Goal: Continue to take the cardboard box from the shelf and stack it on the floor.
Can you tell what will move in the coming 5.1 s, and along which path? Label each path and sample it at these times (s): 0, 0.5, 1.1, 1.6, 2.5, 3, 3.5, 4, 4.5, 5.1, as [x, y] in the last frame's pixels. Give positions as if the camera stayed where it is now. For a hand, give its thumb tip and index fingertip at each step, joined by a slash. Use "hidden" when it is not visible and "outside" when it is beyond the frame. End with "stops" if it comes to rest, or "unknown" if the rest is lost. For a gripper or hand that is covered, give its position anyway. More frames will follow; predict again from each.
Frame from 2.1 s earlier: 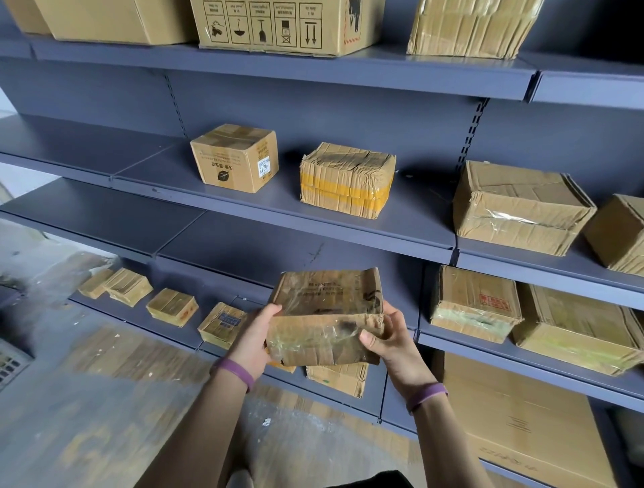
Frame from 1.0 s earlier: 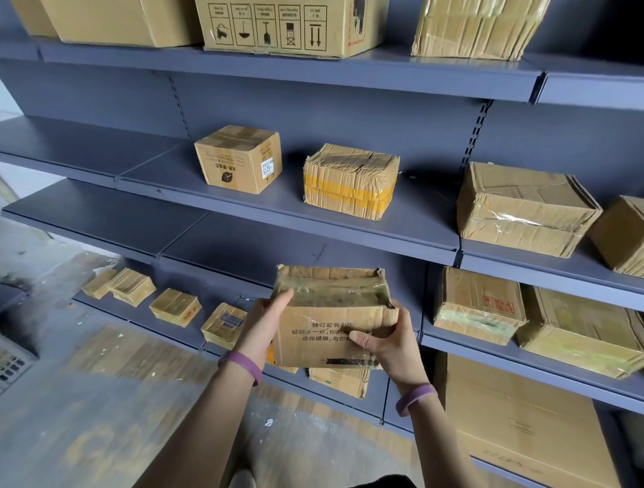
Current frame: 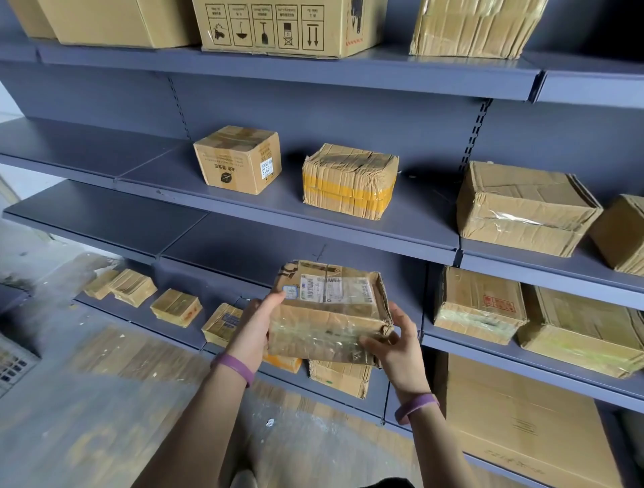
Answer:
worn cardboard box with black print and shipping label: [329, 312] [333, 306] [337, 301] [382, 289] [617, 462] outside outside outside outside outside
left hand: [286, 284]/[285, 300] [279, 327]/[292, 307] [284, 293]/[308, 298] [328, 264]/[351, 279] [551, 362]/[573, 403] outside outside outside outside outside
right hand: [355, 339]/[379, 306] [378, 323]/[387, 305] [395, 305]/[395, 288] [450, 300]/[441, 290] outside outside unknown

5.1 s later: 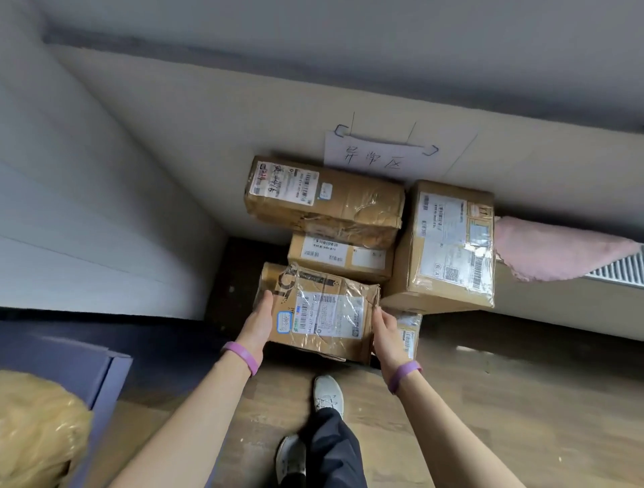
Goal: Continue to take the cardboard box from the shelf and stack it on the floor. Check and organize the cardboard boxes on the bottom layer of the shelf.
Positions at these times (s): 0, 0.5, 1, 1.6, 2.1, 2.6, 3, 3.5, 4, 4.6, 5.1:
worn cardboard box with black print and shipping label: [324, 313] [337, 292] [336, 298] [326, 338] [326, 338] hidden hidden hidden hidden hidden hidden
left hand: [269, 290]/[288, 300] [292, 275]/[306, 284] [280, 284]/[287, 287] [142, 394]/[177, 358] outside unknown
right hand: [374, 305]/[374, 310] [380, 294]/[386, 297] [381, 297]/[388, 289] [276, 379]/[284, 340] outside unknown

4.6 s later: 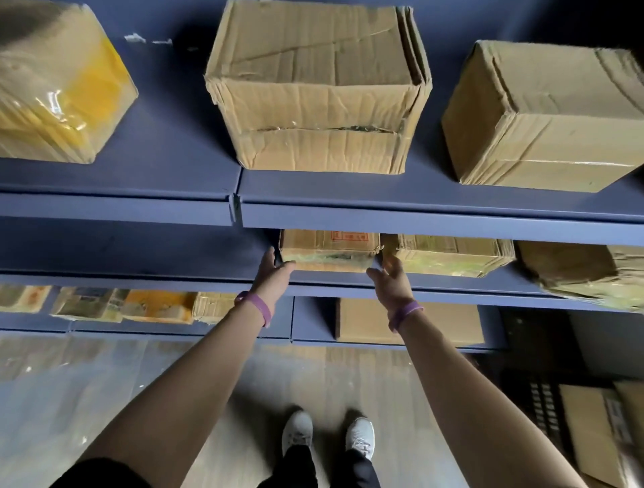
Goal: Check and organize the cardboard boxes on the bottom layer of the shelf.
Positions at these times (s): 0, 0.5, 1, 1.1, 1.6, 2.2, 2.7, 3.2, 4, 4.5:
small taped cardboard box with red stamp: [330, 251] [329, 259] [304, 288] [294, 297] [285, 292] [286, 332] [246, 325] [273, 317] [248, 325] [271, 324]
left hand: [293, 260]/[273, 246] [296, 265]/[286, 258] [265, 282]/[251, 269] [251, 292]/[240, 277] [213, 304]/[219, 294] [214, 322]/[234, 296] [219, 352]/[226, 312] [182, 330]/[207, 303] [174, 336]/[187, 310] [204, 329]/[198, 296]
right hand: [370, 272]/[378, 258] [366, 281]/[374, 261] [342, 295]/[358, 280] [344, 300]/[351, 292] [366, 295]/[360, 289] [333, 362]/[331, 330] [356, 333]/[329, 328] [337, 347]/[327, 325] [357, 338]/[342, 314] [334, 353]/[325, 340]

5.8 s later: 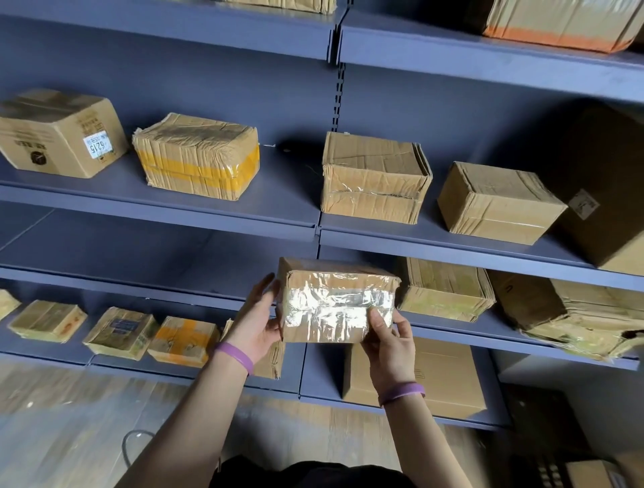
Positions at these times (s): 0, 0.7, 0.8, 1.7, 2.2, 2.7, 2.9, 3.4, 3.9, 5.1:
small taped cardboard box with red stamp: [337, 302] [334, 302] [335, 301] [327, 323] [331, 320] [327, 309] [323, 308] [326, 307] [330, 315] [350, 288]
left hand: [278, 281]/[283, 277] [296, 299]/[300, 276] [295, 307]/[300, 274] [287, 307]/[280, 296] [299, 288]/[286, 291] [283, 289]/[285, 293] [281, 300]/[281, 296] [285, 310]/[285, 294] [280, 329]/[289, 296] [304, 294]/[307, 286]
right hand: [367, 311]/[378, 308] [390, 290]/[377, 296] [381, 287]/[375, 298] [371, 308]/[360, 317] [358, 325]/[366, 312] [355, 342]/[365, 306] [355, 320]/[363, 307] [373, 312]/[372, 315] [387, 293]/[378, 292] [373, 315]/[378, 304]

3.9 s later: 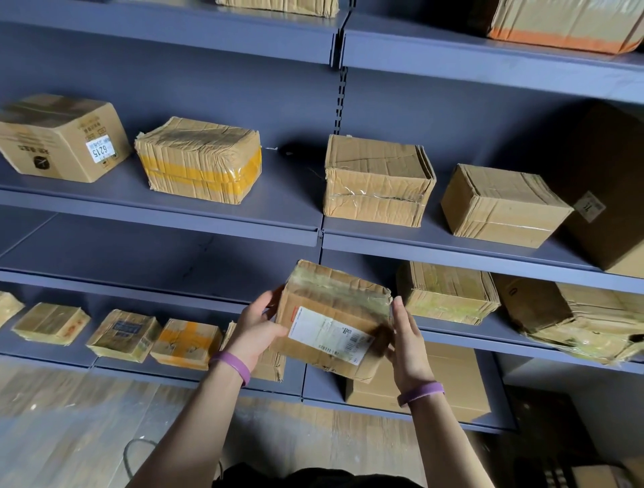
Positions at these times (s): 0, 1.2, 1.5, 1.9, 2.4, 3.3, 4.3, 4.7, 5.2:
small taped cardboard box with red stamp: [333, 320] [354, 291] [357, 282] [358, 282] stops
cardboard box with yellow-green tape: [447, 293] [447, 293] [447, 293] [447, 293] [447, 293] [456, 298] [489, 331] [477, 351] [481, 351]
left hand: [283, 334]/[292, 301] [306, 298]/[310, 289] [312, 291]/[316, 279] [321, 285]/[327, 274] [320, 294]/[325, 294] [411, 309]/[401, 297] [434, 322]/[427, 323] [410, 327]/[413, 331] [403, 326]/[397, 328]
right hand: [391, 298]/[381, 296] [376, 319]/[382, 308] [376, 306]/[381, 292] [378, 295]/[383, 283] [388, 305]/[393, 287] [480, 324]/[493, 309] [514, 335]/[516, 334] [538, 343]/[511, 345] [541, 361]/[503, 359]

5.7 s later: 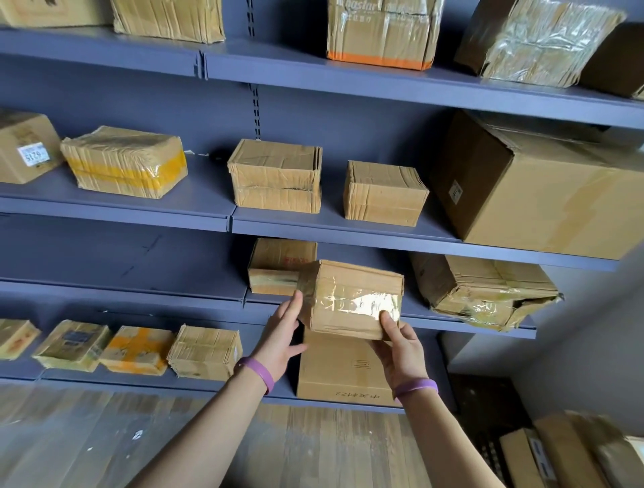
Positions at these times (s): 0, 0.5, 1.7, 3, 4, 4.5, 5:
cardboard box with yellow-green tape: [352, 299] [315, 305] [337, 312] [332, 322] [335, 331] [337, 330] [327, 323]
left hand: [301, 289]/[302, 290] [287, 311]/[290, 307] [288, 315]/[285, 307] [303, 312]/[302, 302] [273, 312]/[277, 310] [283, 282]/[289, 302] [290, 326]/[289, 309]
right hand: [379, 315]/[379, 321] [376, 320]/[361, 326] [372, 331]/[378, 335] [360, 345]/[373, 345] [387, 340]/[387, 337] [372, 347]/[390, 347] [374, 337]/[371, 330]

